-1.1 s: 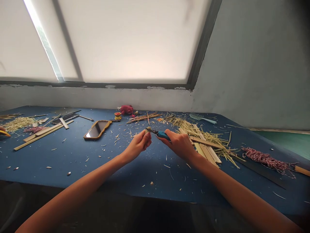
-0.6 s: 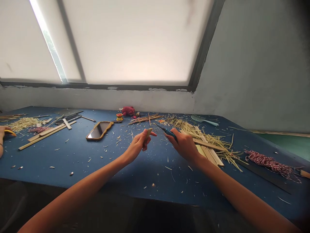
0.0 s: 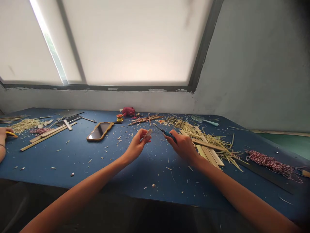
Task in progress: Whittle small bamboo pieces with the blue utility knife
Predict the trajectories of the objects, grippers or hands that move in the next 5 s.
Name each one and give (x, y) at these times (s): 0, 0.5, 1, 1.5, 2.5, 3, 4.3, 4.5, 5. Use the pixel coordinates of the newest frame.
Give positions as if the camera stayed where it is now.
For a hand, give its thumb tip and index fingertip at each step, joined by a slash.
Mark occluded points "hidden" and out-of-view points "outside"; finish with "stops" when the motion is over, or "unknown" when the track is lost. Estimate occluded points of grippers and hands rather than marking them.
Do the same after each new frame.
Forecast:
blue utility knife: (167, 134) (167, 136) (168, 135) (167, 136) (166, 137) (166, 137) (162, 138) stops
left hand: (151, 136)/(151, 136) (151, 136)/(149, 133) (152, 136)/(150, 134) (149, 135)/(148, 135) (146, 135)/(146, 136) (147, 133)/(148, 134) (151, 136)/(152, 142) stops
right hand: (166, 138)/(170, 139) (165, 139)/(169, 140) (166, 138)/(168, 140) (165, 139)/(166, 138) (164, 140)/(166, 140) (164, 140)/(166, 140) (162, 142)/(165, 141) stops

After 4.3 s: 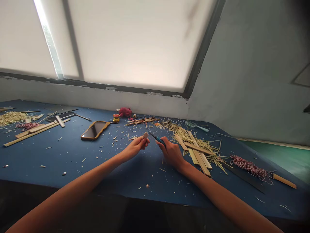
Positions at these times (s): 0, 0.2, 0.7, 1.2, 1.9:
small flat bamboo piece: (145, 137) (145, 137) (145, 136) (143, 137) (138, 130)
left hand: (148, 138)/(149, 143) (148, 138)/(147, 145) (147, 138)/(149, 144) (142, 141)/(144, 144) (140, 129)/(139, 137)

